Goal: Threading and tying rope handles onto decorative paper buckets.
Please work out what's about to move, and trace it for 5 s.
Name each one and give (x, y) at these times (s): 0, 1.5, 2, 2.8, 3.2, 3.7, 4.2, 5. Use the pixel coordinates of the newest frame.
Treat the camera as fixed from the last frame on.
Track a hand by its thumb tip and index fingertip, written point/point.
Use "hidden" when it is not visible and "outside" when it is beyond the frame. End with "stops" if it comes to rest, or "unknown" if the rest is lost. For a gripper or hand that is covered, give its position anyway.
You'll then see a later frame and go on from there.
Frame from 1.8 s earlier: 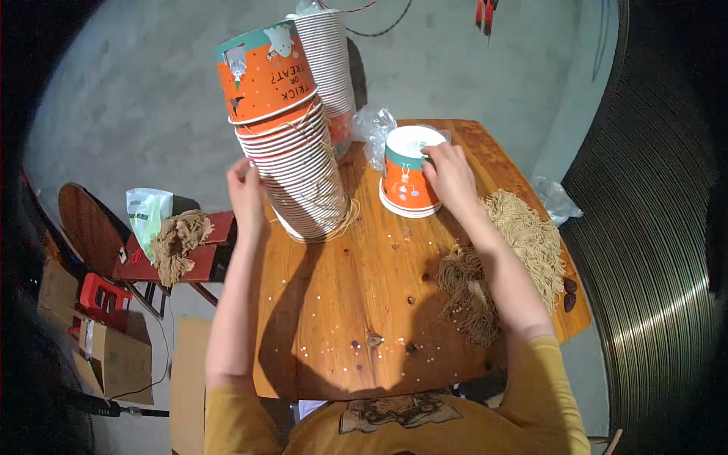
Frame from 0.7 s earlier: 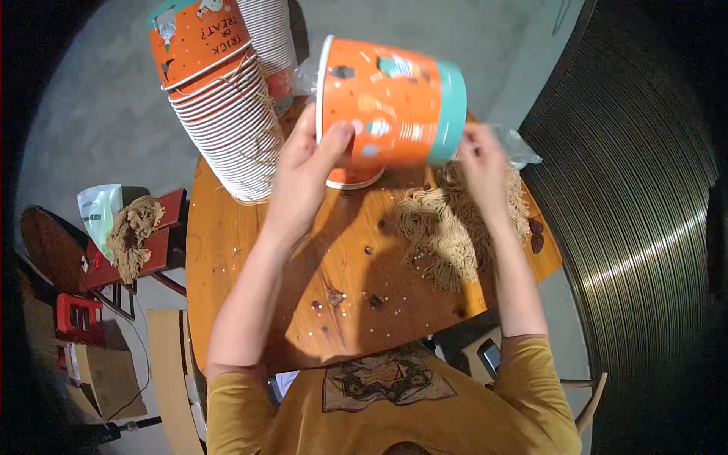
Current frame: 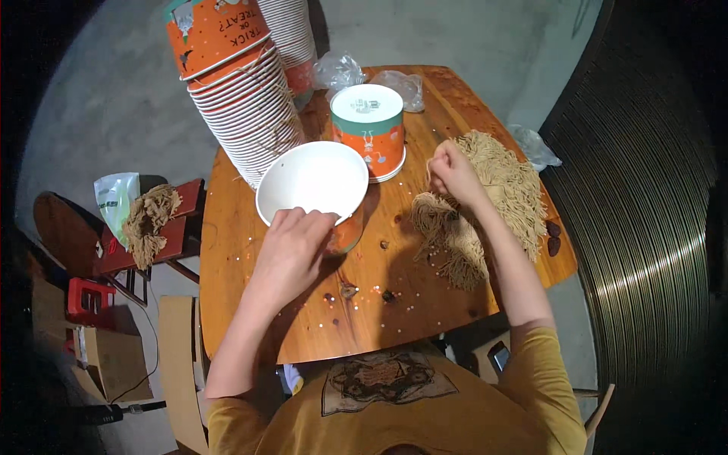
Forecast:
strand of tan twine: hidden (365, 259) (360, 260) (362, 222) (359, 221) (366, 230) (359, 227) (356, 196)
left hand: (320, 241)/(330, 223) (366, 267)/(358, 249) (344, 277)/(351, 257) (335, 232)/(336, 215) (336, 232)/(337, 207) (341, 230)/(342, 208) (343, 213)/(338, 213) (351, 197)/(354, 198)
right hand: (430, 164)/(434, 163) (380, 251)/(377, 266) (372, 259)/(369, 257) (366, 224)/(374, 224) (364, 224)/(372, 223) (355, 224)/(367, 224) (355, 226)/(366, 223) (359, 197)/(365, 194)

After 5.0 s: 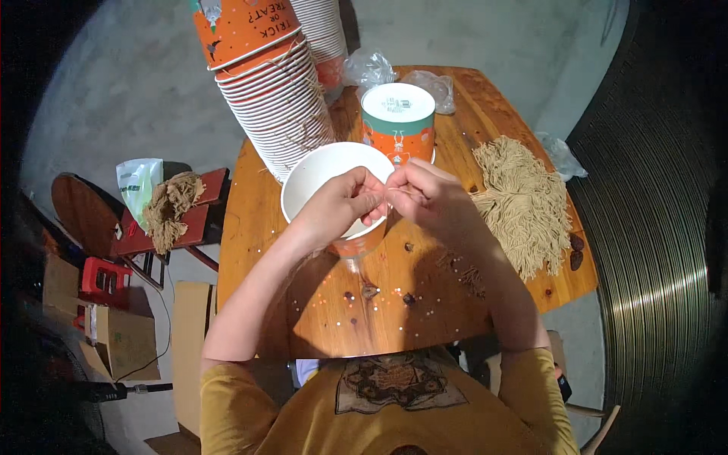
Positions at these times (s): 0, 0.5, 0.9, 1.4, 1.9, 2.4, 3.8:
strand of tan twine: (386, 196) (389, 198) (388, 204) (381, 211) (384, 203) (387, 204) (379, 207)
left hand: (381, 196)/(383, 198) (385, 201)/(385, 205) (386, 202)/(384, 208) (377, 211)/(383, 204) (376, 210)/(379, 189) (371, 211)/(375, 192) (371, 195)/(376, 202)
right hand: (389, 197)/(395, 194) (388, 184)/(394, 182) (391, 204)/(401, 207) (387, 215)/(389, 215) (385, 209)/(391, 201) (381, 212)/(389, 207) (388, 204)/(385, 211)

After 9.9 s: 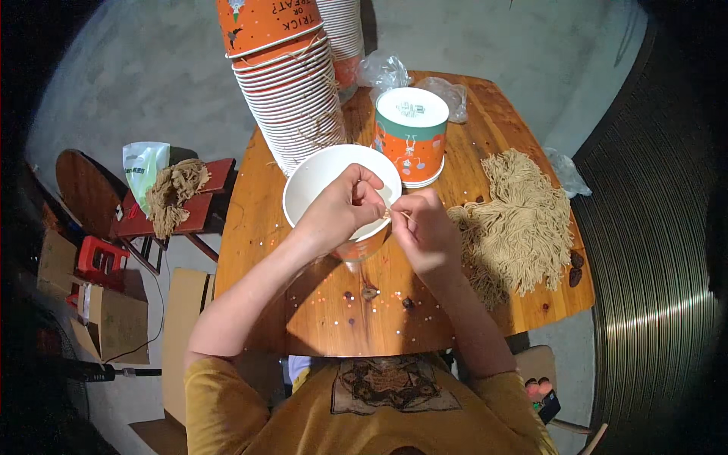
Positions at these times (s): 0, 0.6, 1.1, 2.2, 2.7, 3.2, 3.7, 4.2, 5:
strand of tan twine: (389, 209) (388, 213) (395, 217) (395, 221) stops
left hand: (381, 211)/(378, 189) (382, 210)/(379, 190) (382, 210)/(380, 191) (380, 209)/(376, 195) (378, 219)/(375, 213) (378, 217)/(371, 221) (379, 217)/(371, 219) (378, 215)/(368, 213) (379, 217)/(373, 217)
right hand: (395, 216)/(403, 205) (393, 218)/(401, 210) (402, 205)/(398, 215) (390, 228)/(399, 213) (393, 229)/(401, 217) (393, 227)/(399, 218) (401, 227)/(406, 224) (396, 232)/(405, 228) (406, 232)/(411, 227)

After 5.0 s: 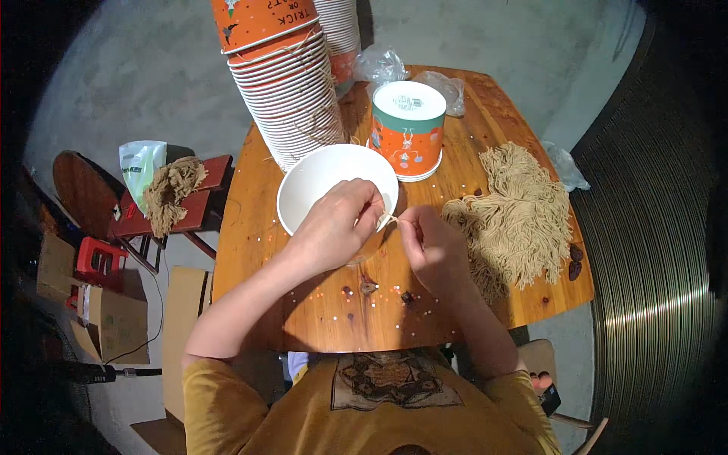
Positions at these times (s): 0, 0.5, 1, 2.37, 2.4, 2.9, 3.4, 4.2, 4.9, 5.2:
orange Halloween paper bucket: (339, 199) (340, 201) (339, 199) (349, 197) (350, 198) (349, 193) (347, 193) (321, 195) (314, 195) (314, 195)
strand of tan twine: (391, 218) (388, 221) (401, 220) (346, 202) (347, 203) (353, 214) (410, 153) (368, 170) (364, 184) (366, 187)
left hand: (376, 211)/(370, 211) (376, 212)/(372, 209) (363, 243)/(349, 234) (342, 216)/(333, 221) (341, 218)/(332, 222) (343, 245)/(341, 230) (275, 208)/(287, 200) (272, 183)/(288, 165) (375, 193)/(371, 189) (371, 189)/(372, 181)
right hand: (404, 225)/(408, 221) (396, 229)/(404, 221) (428, 222)/(430, 218) (359, 188)/(369, 186) (360, 186)/(369, 184) (366, 181)/(374, 179) (476, 150)/(461, 136) (449, 177)/(442, 169) (387, 199)/(384, 195) (387, 191)/(383, 195)

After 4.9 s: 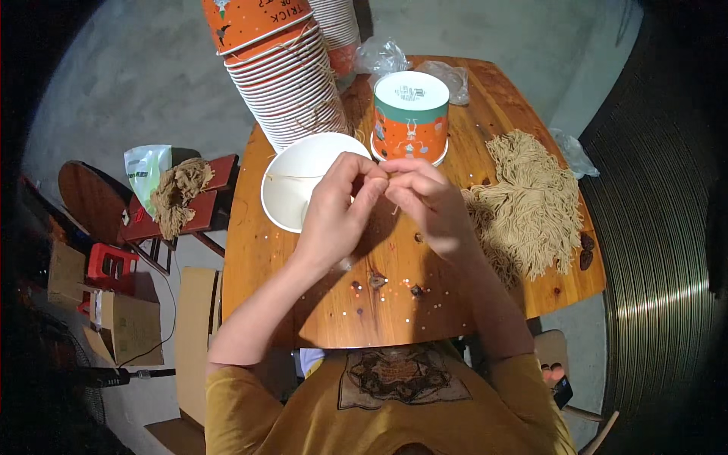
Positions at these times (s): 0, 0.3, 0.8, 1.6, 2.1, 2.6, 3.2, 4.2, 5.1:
orange Halloween paper bucket: (318, 191) (318, 191) (325, 188) (326, 191) (328, 192) (333, 195) (335, 198) (347, 194) (348, 194)
strand of tan twine: (370, 176) (372, 179) (372, 175) (363, 164) (367, 168) (380, 176) (391, 182) (395, 172) (405, 188)
left hand: (381, 185)/(377, 181) (377, 181)/(378, 173) (366, 183)/(359, 170) (347, 208)/(354, 179) (353, 216)/(357, 186) (374, 198)/(371, 200) (379, 172)/(378, 179) (397, 195)/(397, 186) (400, 192)/(401, 193)
right hand: (394, 191)/(390, 187) (393, 183)/(390, 186) (386, 187)/(382, 184) (375, 200)/(382, 196) (375, 200)/(382, 200) (386, 203)/(394, 202) (402, 198)/(407, 200) (391, 178)/(397, 176) (414, 206)/(424, 191)

